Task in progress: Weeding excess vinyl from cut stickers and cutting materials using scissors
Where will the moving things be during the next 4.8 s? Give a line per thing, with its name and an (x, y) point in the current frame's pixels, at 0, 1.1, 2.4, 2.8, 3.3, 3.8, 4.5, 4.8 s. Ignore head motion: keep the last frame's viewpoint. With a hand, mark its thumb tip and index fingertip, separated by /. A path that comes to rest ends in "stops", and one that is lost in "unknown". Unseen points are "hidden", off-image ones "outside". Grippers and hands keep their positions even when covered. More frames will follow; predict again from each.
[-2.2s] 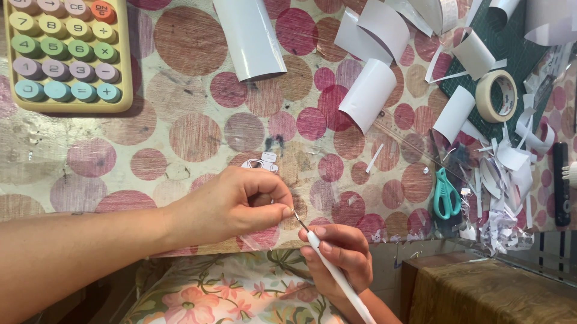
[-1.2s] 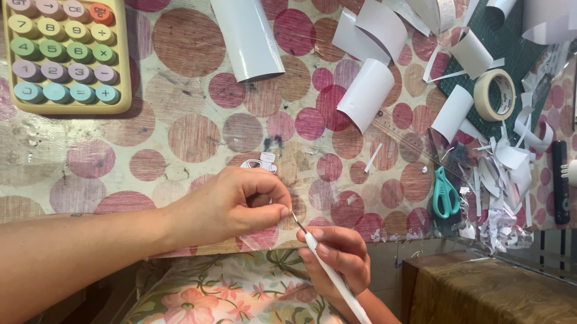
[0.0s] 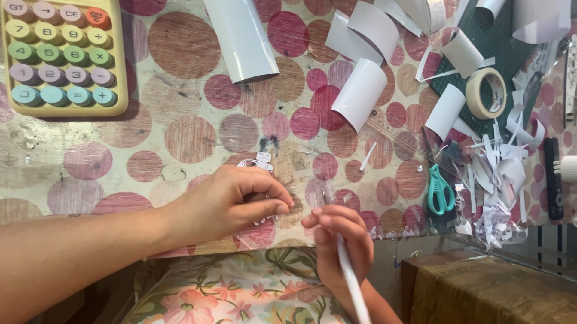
white weeding hook tool: (347, 265) hidden (319, 264) (322, 264) (322, 262) (310, 258) (303, 260) (304, 259)
left hand: (287, 208)/(290, 211) (278, 205)/(298, 202) (283, 217)/(303, 205) (285, 214)/(301, 208) (282, 216)/(302, 210) (288, 213)/(290, 214) (282, 211)/(279, 216) (285, 215)/(281, 220)
right hand: (323, 230)/(322, 224) outside/(428, 322) (306, 212)/(310, 216) (305, 209)/(311, 207) (307, 210)/(310, 212) (298, 217)/(302, 215) (293, 217)/(295, 215) (294, 218)/(295, 214)

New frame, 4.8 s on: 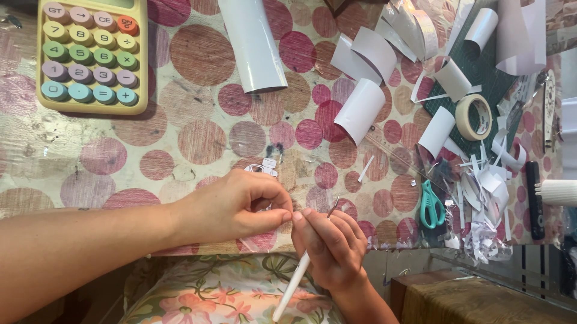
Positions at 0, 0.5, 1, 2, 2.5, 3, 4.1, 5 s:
white weeding hook tool: (305, 261) (303, 264) (301, 269) (332, 271) (339, 255) (336, 241) (335, 226) (315, 220)
clear sheet with white vinyl decal: (265, 200) (265, 200) (265, 200) (265, 200) (268, 200) (280, 201) (277, 200) (274, 197)
left hand: (288, 218)/(284, 223) (282, 215)/(277, 221) (280, 219)/(278, 223) (282, 223)/(280, 225) (257, 212)/(247, 217) (261, 241)/(269, 229) (258, 253)/(277, 233) (262, 251)/(279, 226)
right hand: (296, 221)/(298, 217) (291, 223)/(293, 219) (289, 225)/(291, 223) (296, 220)/(299, 228) (304, 218)/(309, 218) (303, 207)/(308, 209) (300, 201)/(314, 192) (286, 194)/(303, 195)

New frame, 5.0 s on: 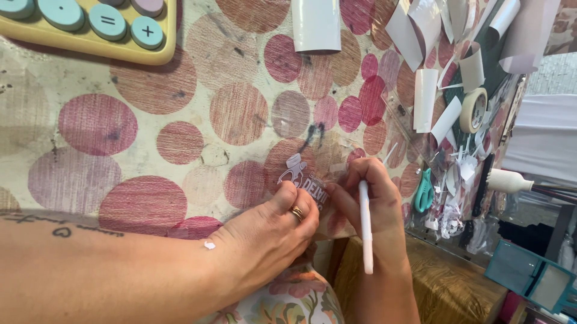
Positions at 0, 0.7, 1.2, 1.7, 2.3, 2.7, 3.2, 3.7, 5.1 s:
white weeding hook tool: (366, 221) (349, 212) (383, 229) (406, 261) (379, 252) stops
clear sheet with white vinyl decal: (311, 187) (310, 186) (312, 187) (325, 188) (318, 187) stops
left hand: (293, 244)/(307, 215) (293, 246)/(306, 213) (292, 244)/(304, 225) (292, 207)/(294, 217) (304, 204)/(315, 201) (298, 203)/(332, 188) (291, 209)/(334, 183) (291, 208)/(335, 185) (296, 215)/(335, 186)
right hand: (327, 186)/(354, 192) (332, 183)/(349, 186) (352, 193)/(360, 191) (368, 222)/(373, 221) (327, 228)/(345, 230) (320, 226)/(340, 230) stops

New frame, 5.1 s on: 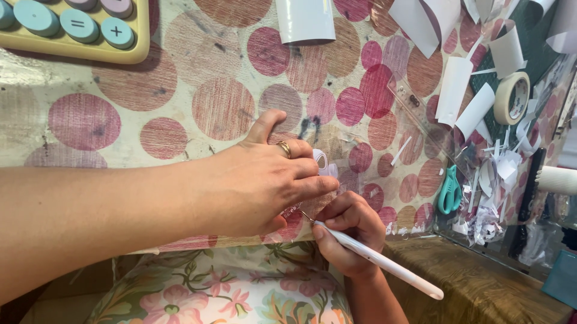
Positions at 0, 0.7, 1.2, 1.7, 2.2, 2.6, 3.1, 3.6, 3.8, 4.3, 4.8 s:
white weeding hook tool: (372, 256) (339, 280) (334, 274) (389, 246) (375, 254) (370, 260) (372, 257) (375, 253) (373, 256) (377, 251) (380, 246)
left hand: (289, 214)/(330, 184) (292, 216)/(336, 178) (287, 209)/(341, 179) (292, 208)/(333, 177) (282, 206)/(335, 177) (281, 204)/(335, 177) (286, 202)/(336, 176) (286, 203)/(336, 175) (287, 204)/(336, 174) (290, 203)/(337, 173) (285, 206)/(336, 175)
right hand: (315, 225)/(335, 231) (308, 263)/(313, 231) (301, 251)/(300, 238) (363, 232)/(356, 215) (320, 225)/(335, 228) (316, 226)/(331, 231) (318, 224)/(333, 231) (320, 224)/(336, 230) (316, 224)/(335, 232) (320, 219)/(337, 226) (322, 219)/(341, 226)

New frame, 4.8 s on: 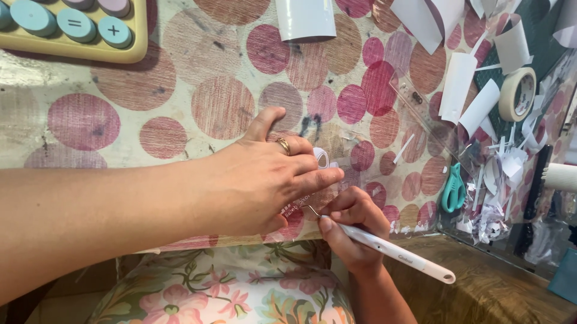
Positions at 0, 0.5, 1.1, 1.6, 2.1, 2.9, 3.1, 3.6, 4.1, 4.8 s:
white weeding hook tool: (381, 246) (391, 255) (394, 274) (377, 268) (388, 268) (381, 263) (384, 257) (389, 257) (407, 280) (387, 256)
left hand: (286, 205)/(337, 174) (283, 230)/(338, 181) (280, 205)/(338, 177) (285, 220)/(337, 179) (282, 219)/(337, 179) (282, 177)/(345, 164) (288, 163)/(335, 156) (335, 221)/(314, 212) (325, 246)/(306, 246) (287, 264)/(286, 250)
right hand: (323, 218)/(342, 225) (353, 229)/(362, 228) (347, 252)/(354, 252) (328, 245)/(344, 241) (347, 247)/(356, 244) (347, 232)/(357, 228) (352, 226)/(358, 223) (357, 231)/(363, 227) (380, 267)/(383, 258) (338, 224)/(350, 226)

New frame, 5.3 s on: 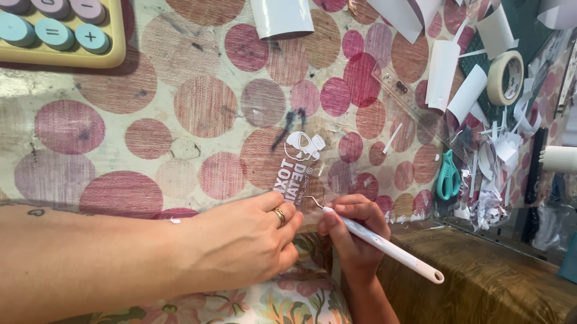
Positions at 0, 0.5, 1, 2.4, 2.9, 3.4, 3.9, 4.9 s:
white weeding hook tool: (377, 241) (393, 248) (378, 246) (368, 245) (371, 242) (372, 241) (384, 231) (407, 270)
left hand: (278, 253)/(279, 241) (283, 250)/(275, 248) (282, 247)/(280, 233) (269, 245)/(285, 238) (269, 243)/(284, 237) (269, 244)/(284, 237) (269, 243)/(281, 240) (281, 236)/(276, 245)
right hand: (330, 214)/(342, 216) (355, 222)/(364, 218) (323, 215)/(339, 218) (318, 212)/(337, 220) (319, 211)/(338, 219) (320, 211)/(338, 218) (335, 208)/(354, 211) (368, 236)/(381, 239)

